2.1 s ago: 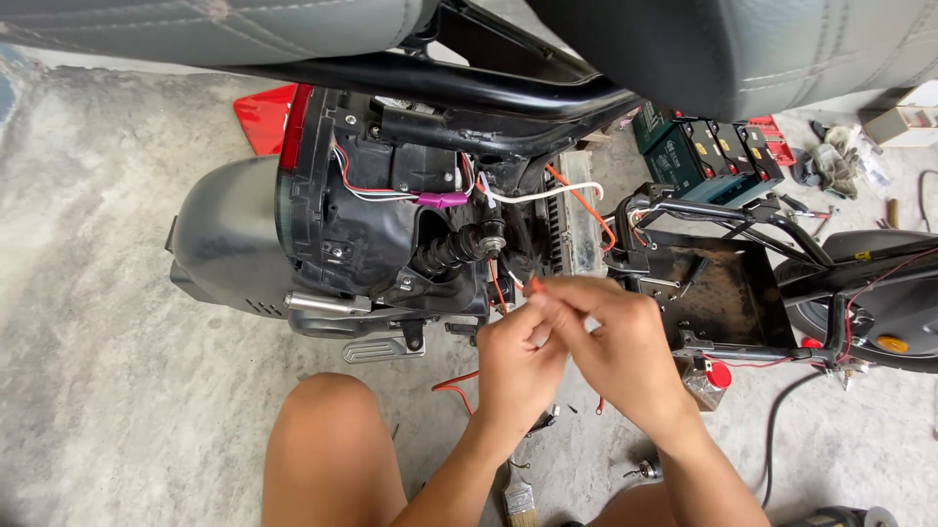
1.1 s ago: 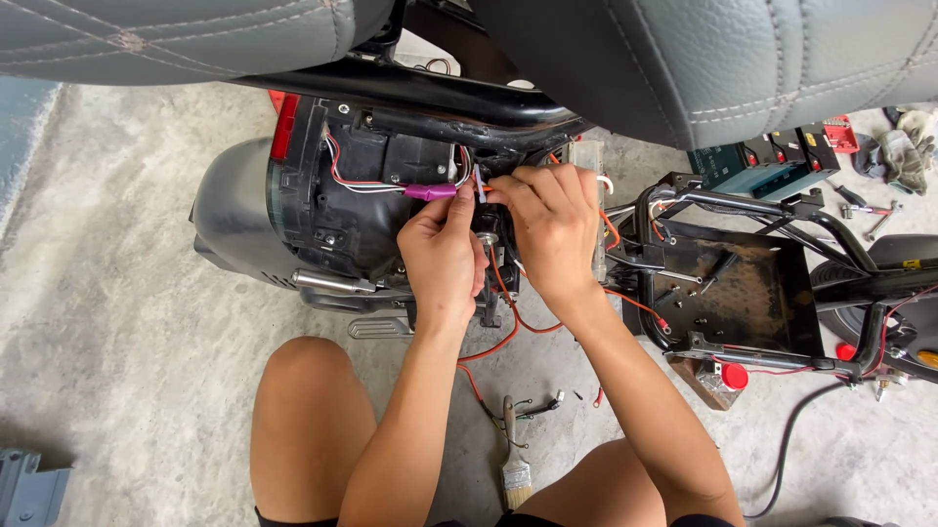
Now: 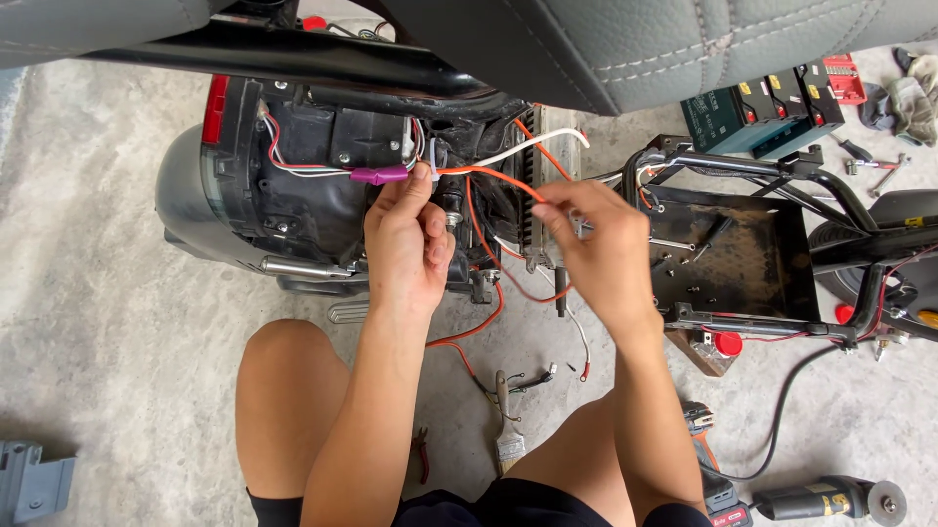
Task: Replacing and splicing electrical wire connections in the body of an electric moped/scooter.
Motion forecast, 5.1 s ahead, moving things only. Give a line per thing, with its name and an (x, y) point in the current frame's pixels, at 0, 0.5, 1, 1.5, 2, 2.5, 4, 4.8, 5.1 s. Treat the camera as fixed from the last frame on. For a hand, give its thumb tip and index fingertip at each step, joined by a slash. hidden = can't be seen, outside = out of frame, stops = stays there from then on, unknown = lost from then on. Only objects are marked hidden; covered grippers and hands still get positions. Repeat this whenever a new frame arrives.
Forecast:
orange wire: (531, 192) (531, 180) (512, 187) (511, 184) (512, 187) (505, 166) (530, 197) (507, 187) (512, 180)
white wire with red terminal: (528, 143) (528, 143) (528, 143) (528, 143) (528, 143) (432, 197) (470, 153) (365, 132) (385, 136)
left hand: (418, 165)/(427, 179) (423, 167)/(435, 188) (426, 168)/(431, 188) (430, 173)/(436, 163) (431, 156)/(435, 181) (417, 156)/(426, 195) (390, 195)/(383, 186) (360, 210)/(365, 214) (362, 225)/(346, 247)
right hand: (536, 210)/(544, 193) (546, 186)/(543, 173) (529, 200)/(529, 187) (531, 196)/(531, 179) (530, 201)/(529, 183) (521, 179)/(524, 165) (550, 160)/(540, 153) (393, 217)/(390, 177) (372, 215)/(368, 207)

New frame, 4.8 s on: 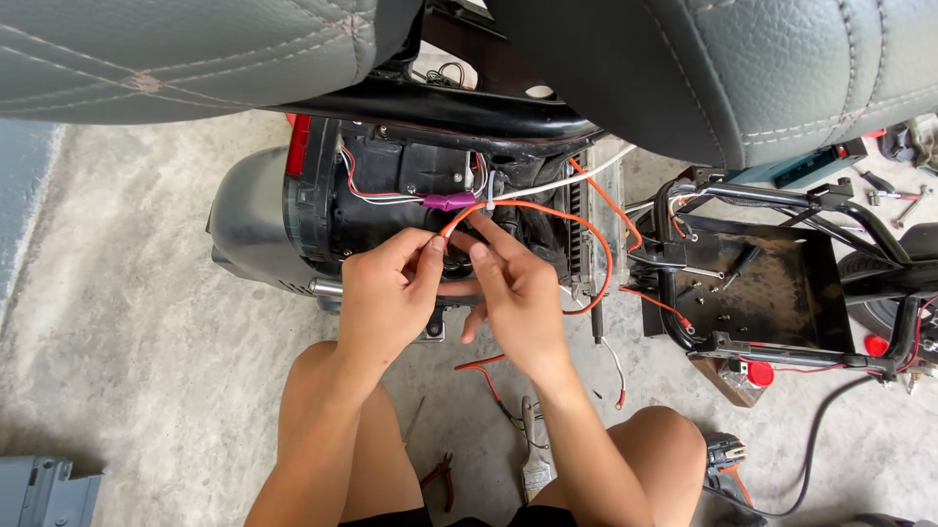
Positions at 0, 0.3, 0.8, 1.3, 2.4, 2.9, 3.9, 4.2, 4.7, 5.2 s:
orange wire: (583, 221) (586, 214) (565, 228) (566, 227) (562, 234) (552, 226) (463, 231) (467, 236) stops
white wire with red terminal: (550, 186) (557, 185) (542, 205) (543, 205) (539, 206) (536, 206) (605, 197) (609, 202) (615, 209) (615, 210)
left hand: (440, 240)/(441, 244) (441, 254)/(424, 275) (415, 253)/(407, 257) (418, 259)/(411, 246) (440, 251)/(424, 222) (427, 247)/(413, 205) (454, 247)/(442, 222) (452, 254)/(453, 231) (462, 251)/(471, 229) (457, 249)/(466, 230)
right hand: (474, 248)/(467, 210) (447, 245)/(440, 237) (449, 241)/(448, 212) (454, 232)/(439, 228) (460, 231)/(450, 225) (459, 237)/(453, 233) (471, 227)/(476, 208) (479, 230)/(480, 213) (481, 242)/(483, 216) (482, 240)/(479, 212)

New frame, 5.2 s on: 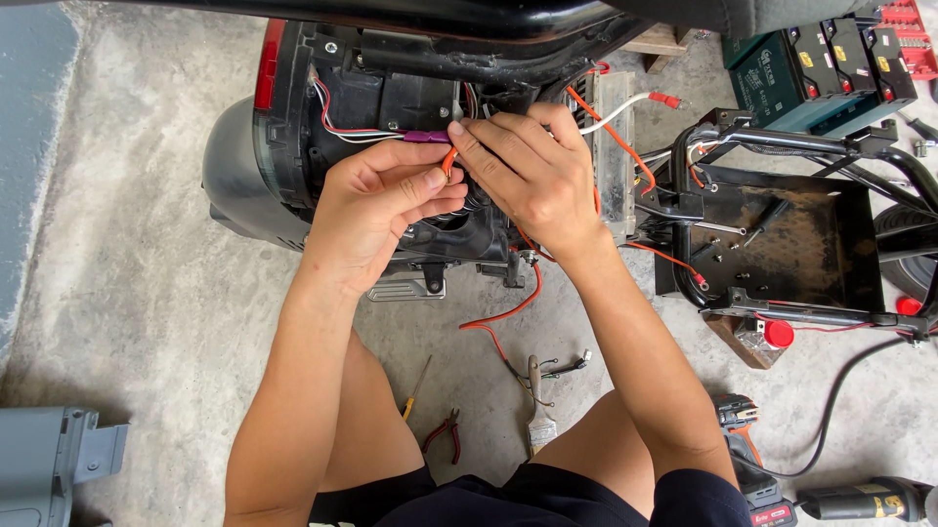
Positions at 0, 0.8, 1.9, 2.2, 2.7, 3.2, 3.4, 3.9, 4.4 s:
orange wire: (450, 158) (449, 156) (557, 151) (554, 143) (552, 147) (543, 152) (545, 156) (599, 152) (598, 153)
white wire with red terminal: (608, 119) (607, 121) (550, 135) (543, 130) (540, 133) (523, 139) (530, 142) (566, 149) (571, 126)
left hand: (435, 172)/(446, 152) (432, 169)/(448, 165) (405, 170)/(416, 149) (407, 174)/(397, 170) (426, 179)/(461, 182) (426, 166)/(456, 162) (428, 165)/(456, 159) (441, 154)/(455, 154) (440, 156)/(464, 155)
right hand: (462, 161)/(454, 124) (460, 155)/(453, 123) (456, 160)/(444, 174) (454, 152)/(439, 171) (457, 161)/(445, 175) (538, 176)/(551, 129) (548, 172)/(553, 139) (613, 189)/(602, 182) (632, 149)/(611, 123)

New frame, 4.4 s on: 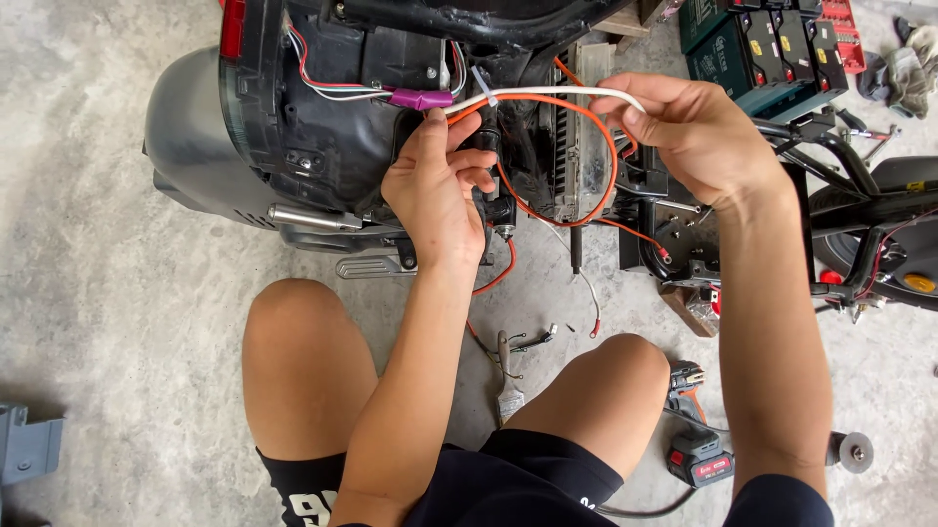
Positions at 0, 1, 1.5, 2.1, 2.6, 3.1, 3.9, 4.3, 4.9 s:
orange wire: (591, 117) (503, 107) (549, 238) (488, 113) (491, 109) (491, 110) (492, 115) (496, 113) (571, 235)
white wire with red terminal: (564, 89) (486, 105) hidden hidden (486, 103) (486, 105) (486, 109) (491, 108) hidden
left hand: (431, 115)/(454, 116) (442, 114)/(466, 104) (457, 127)/(476, 153) (454, 125)/(444, 113) (461, 115)/(442, 96) (461, 118)/(448, 100) (462, 106)/(450, 95) (462, 105)/(452, 93) (457, 122)/(473, 127)
right hand: (621, 115)/(601, 89) (517, 111)/(515, 101) unknown

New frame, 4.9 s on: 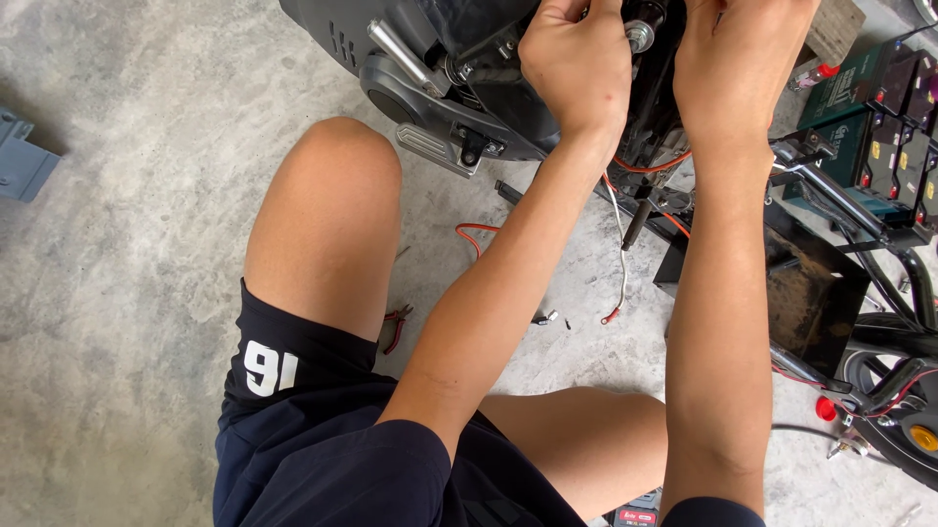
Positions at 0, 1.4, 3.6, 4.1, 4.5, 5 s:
orange wire: (652, 168) (749, 104) hidden (633, 105) outside outside
white wire with red terminal: hidden (759, 72) hidden hidden outside outside
yellow-handled screwdriver: hidden hidden (359, 251) (334, 236) (306, 220) (228, 217)
left hand: outside (603, 12)/outside (370, 258)/(353, 261) (331, 270)/(332, 262) (290, 227)/(269, 205) (205, 194)/(198, 176)
right hand: (709, 3)/(715, 7) outside unknown

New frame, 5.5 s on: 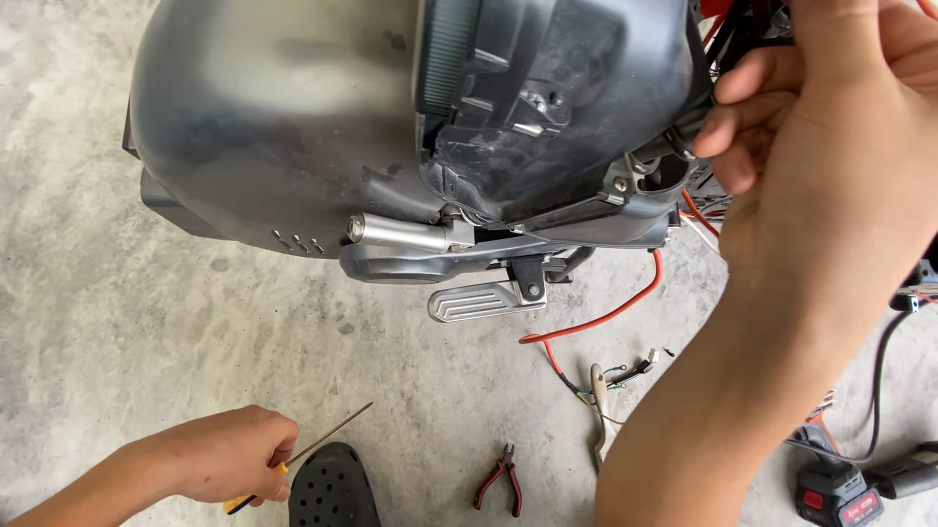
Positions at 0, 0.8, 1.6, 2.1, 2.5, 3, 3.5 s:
yellow-handled screwdriver: (290, 463) (285, 447) (148, 235) outside outside outside outside
left hand: (279, 494)/(264, 475) (278, 481)/(257, 462) (139, 293)/(147, 279) outside/(138, 27) outside outside outside
right hand: outside/(792, 16) outside/(784, 67) outside/(772, 3) outside/(782, 55) (850, 79)/(828, 103) (857, 39)/(827, 95) (860, 12)/(823, 83)

